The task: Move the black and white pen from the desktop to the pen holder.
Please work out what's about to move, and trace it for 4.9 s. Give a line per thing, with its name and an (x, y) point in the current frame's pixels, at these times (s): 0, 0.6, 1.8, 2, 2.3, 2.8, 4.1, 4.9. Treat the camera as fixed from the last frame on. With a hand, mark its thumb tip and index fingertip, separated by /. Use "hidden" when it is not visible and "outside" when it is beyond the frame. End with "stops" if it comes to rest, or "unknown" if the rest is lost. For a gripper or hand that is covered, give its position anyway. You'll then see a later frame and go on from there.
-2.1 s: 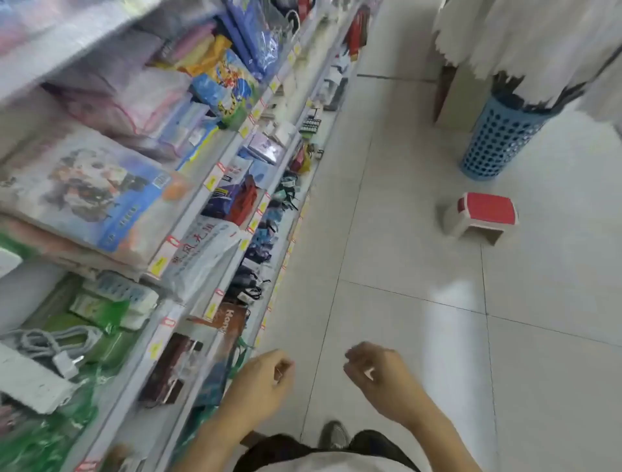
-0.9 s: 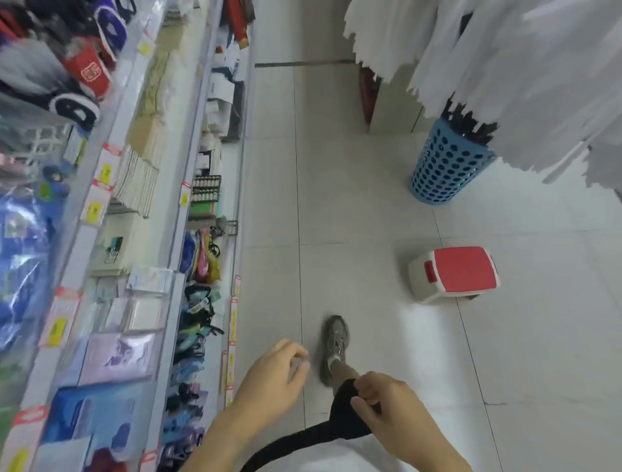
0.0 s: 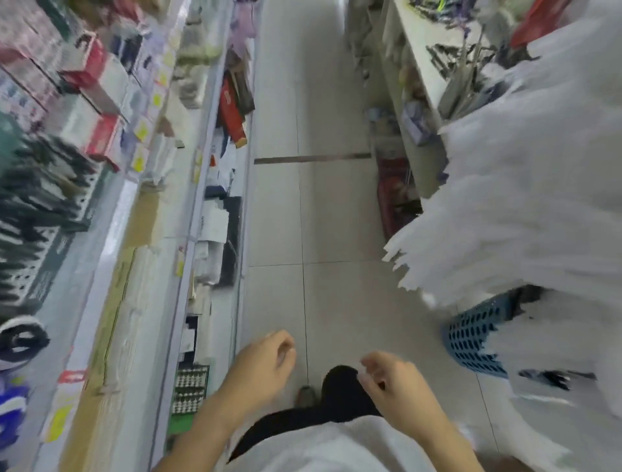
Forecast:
pile of colorful pens: (442, 10) (442, 10) (442, 10) (442, 10) (439, 6) (436, 15) (435, 3) outside
left hand: (293, 350)/(296, 349) (294, 122)/(295, 125) outside outside outside outside outside (466, 9)/(479, 12)
right hand: (360, 373)/(360, 369) (327, 107)/(327, 112) outside outside outside (450, 6)/(459, 19) (476, 24)/(484, 36) (463, 32)/(477, 36)

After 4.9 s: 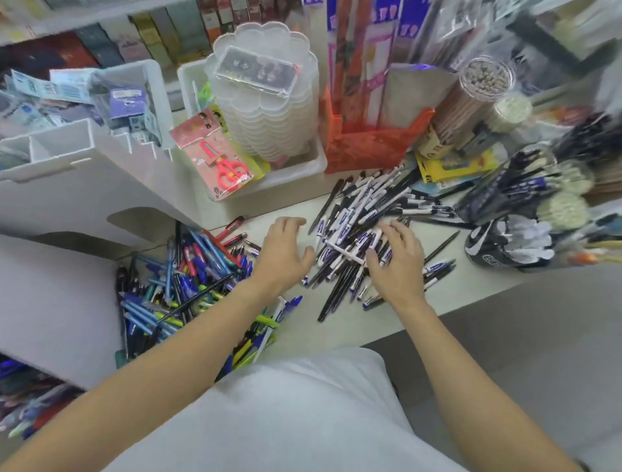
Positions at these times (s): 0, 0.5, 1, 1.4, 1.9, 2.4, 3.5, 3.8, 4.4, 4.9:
pile of colorful pens: (190, 292) (190, 292) (190, 292) (190, 292) (190, 292) (190, 292) (190, 292) (190, 292) (207, 311) (213, 311)
pile of black and white pens: (369, 238) (366, 237) (348, 234) (350, 236) (349, 239) (345, 239) (321, 248) (314, 248) (313, 262) (310, 275)
left hand: (309, 246)/(302, 220) (354, 234)/(342, 205) (343, 262)/(326, 219) (353, 259)/(333, 217) (346, 258)/(323, 221) (346, 258)/(322, 217) (309, 261)/(298, 234) (304, 264)/(292, 232) (194, 264)/(155, 260) (208, 257)/(175, 254)
right hand: (370, 247)/(382, 222) (394, 252)/(427, 247) (359, 243)/(380, 225) (398, 214)/(417, 197) (383, 232)/(386, 210) (369, 227)/(377, 215) (381, 186)/(396, 169) (342, 199)/(357, 185) (309, 196)/(325, 177) (268, 223)/(286, 200)

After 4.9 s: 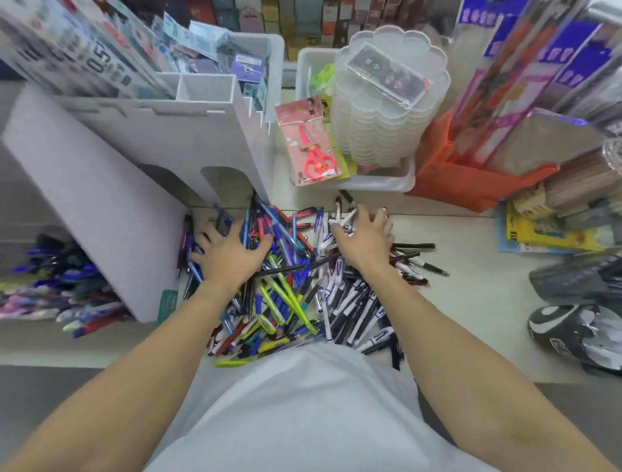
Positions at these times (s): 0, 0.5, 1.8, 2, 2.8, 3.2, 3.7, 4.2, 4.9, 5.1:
pile of colorful pens: (258, 287) (265, 282) (258, 281) (259, 280) (254, 282) (258, 285) (249, 287) (241, 279) (208, 282) (208, 286)
pile of black and white pens: (355, 287) (362, 287) (353, 271) (350, 270) (346, 276) (333, 276) (334, 280) (317, 271) (322, 279) (325, 280)
left hand: (271, 235)/(240, 221) (281, 242)/(250, 212) (243, 239)/(199, 231) (244, 234)/(192, 230) (240, 267)/(207, 255) (255, 265)/(211, 257) (257, 326)/(211, 276) (257, 309)/(216, 270) (269, 280)/(253, 241) (275, 276)/(262, 251)
right hand: (336, 223)/(359, 207) (384, 260)/(406, 230) (376, 223)/(397, 201) (371, 214)/(391, 205) (391, 263)/(419, 256) (340, 272)/(373, 259) (328, 311)/(378, 281) (308, 294)/(352, 272) (338, 310)/(372, 279) (350, 304)/(373, 278)

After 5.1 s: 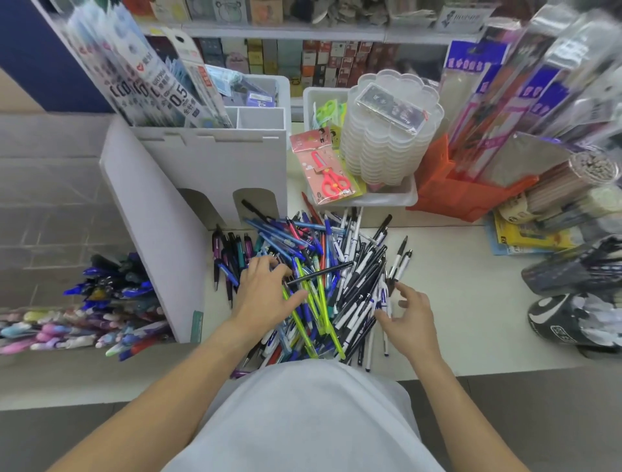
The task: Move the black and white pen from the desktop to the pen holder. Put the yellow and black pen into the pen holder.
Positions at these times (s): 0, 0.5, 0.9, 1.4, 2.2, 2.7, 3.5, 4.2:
pile of colorful pens: (287, 284) (279, 286) (279, 286) (282, 281) (275, 274) stops
pile of black and white pens: (364, 282) (368, 272) (376, 277) stops
handful of assorted pens: hidden hidden (260, 321) (261, 316) (242, 320) (256, 296) (317, 291) (315, 303)
bunch of light blue pens: hidden (268, 286) (278, 295) (273, 291) (255, 304) (258, 287) (318, 287) (317, 313)
left hand: (307, 286)/(290, 265) (283, 304)/(247, 289) (293, 306)/(260, 308) (288, 294)/(254, 289) (270, 307)/(248, 298) (276, 289)/(269, 290) (345, 294)/(338, 296) (338, 302)/(340, 301)
right hand: (375, 309)/(393, 284) (292, 311)/(325, 262) (294, 317)/(316, 283) (293, 301)/(312, 278) (310, 279)/(312, 263) (281, 257)/(291, 257) (332, 230)/(334, 200) (320, 271)/(325, 236)

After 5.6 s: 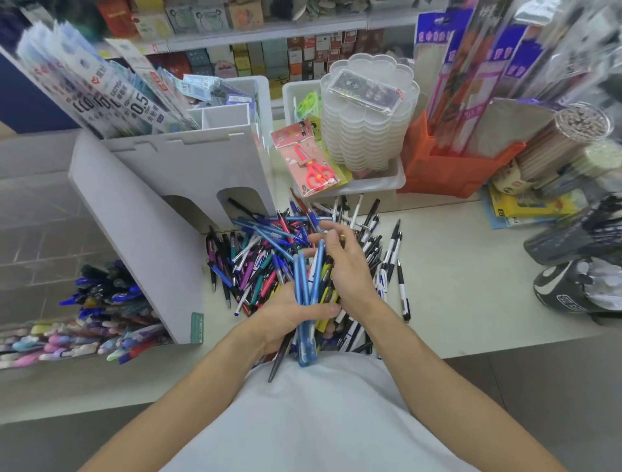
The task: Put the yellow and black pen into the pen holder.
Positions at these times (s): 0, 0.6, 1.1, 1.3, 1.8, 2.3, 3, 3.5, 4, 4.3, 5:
handful of assorted pens: (306, 307) (299, 305) (293, 313) (270, 312) (231, 322) (254, 324) (194, 357) (96, 379) outside outside outside
bunch of light blue pens: (307, 302) (302, 305) (301, 312) (293, 292) (301, 276) (293, 310) (268, 346) (161, 430) (19, 376) outside outside
yellow and black pens: hidden hidden hidden hidden (242, 312) (267, 311) (205, 354) (108, 374) outside outside outside
left hand: (340, 311)/(336, 282) (338, 302)/(330, 285) (330, 317)/(324, 287) (310, 308)/(298, 278) (257, 294)/(261, 309) (295, 320)/(285, 297) (226, 344)/(229, 338) (131, 384)/(147, 356) outside outside outside
right hand: (331, 230)/(318, 226) (290, 276)/(302, 248) (283, 286)/(297, 287) (282, 257)/(288, 266) (316, 241)/(311, 253) (285, 275)/(288, 285) (248, 304)/(255, 321) (126, 429)/(141, 457) (23, 378)/(38, 383) outside/(10, 339) outside

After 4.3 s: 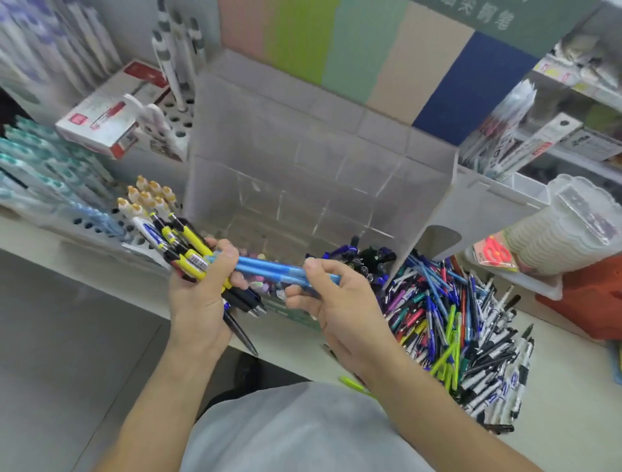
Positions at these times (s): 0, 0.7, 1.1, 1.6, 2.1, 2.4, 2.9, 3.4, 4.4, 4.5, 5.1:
handful of assorted pens: (199, 268) (198, 277) (262, 297) (300, 305) (297, 308) (297, 308) (310, 324) (315, 318) (326, 319) (327, 316) (305, 304)
bunch of light blue pens: (277, 272) (255, 236) (270, 234) stops
yellow and black pens: (206, 263) (205, 279) (271, 302) (318, 292) (327, 306) (352, 290) (355, 308) (363, 326) (363, 298) (362, 292) (338, 299)
left hand: (235, 249)/(223, 245) (226, 262)/(228, 260) (276, 274)/(292, 291) (339, 321)/(326, 307) (323, 290)/(323, 307) (323, 299)/(327, 305) (342, 319)/(343, 305) (338, 330)/(334, 327) (366, 317)/(365, 321) (371, 320)/(368, 327) (345, 323)/(337, 317)
right hand: (308, 260)/(298, 268) (253, 239)/(256, 209) (268, 276)/(290, 229) (297, 300)/(317, 275) (328, 273)/(334, 258) (353, 266)/(358, 250) (346, 268)/(345, 254) (337, 294)/(339, 285) (352, 263)/(355, 261) (350, 261)/(355, 258) (333, 265)/(333, 267)

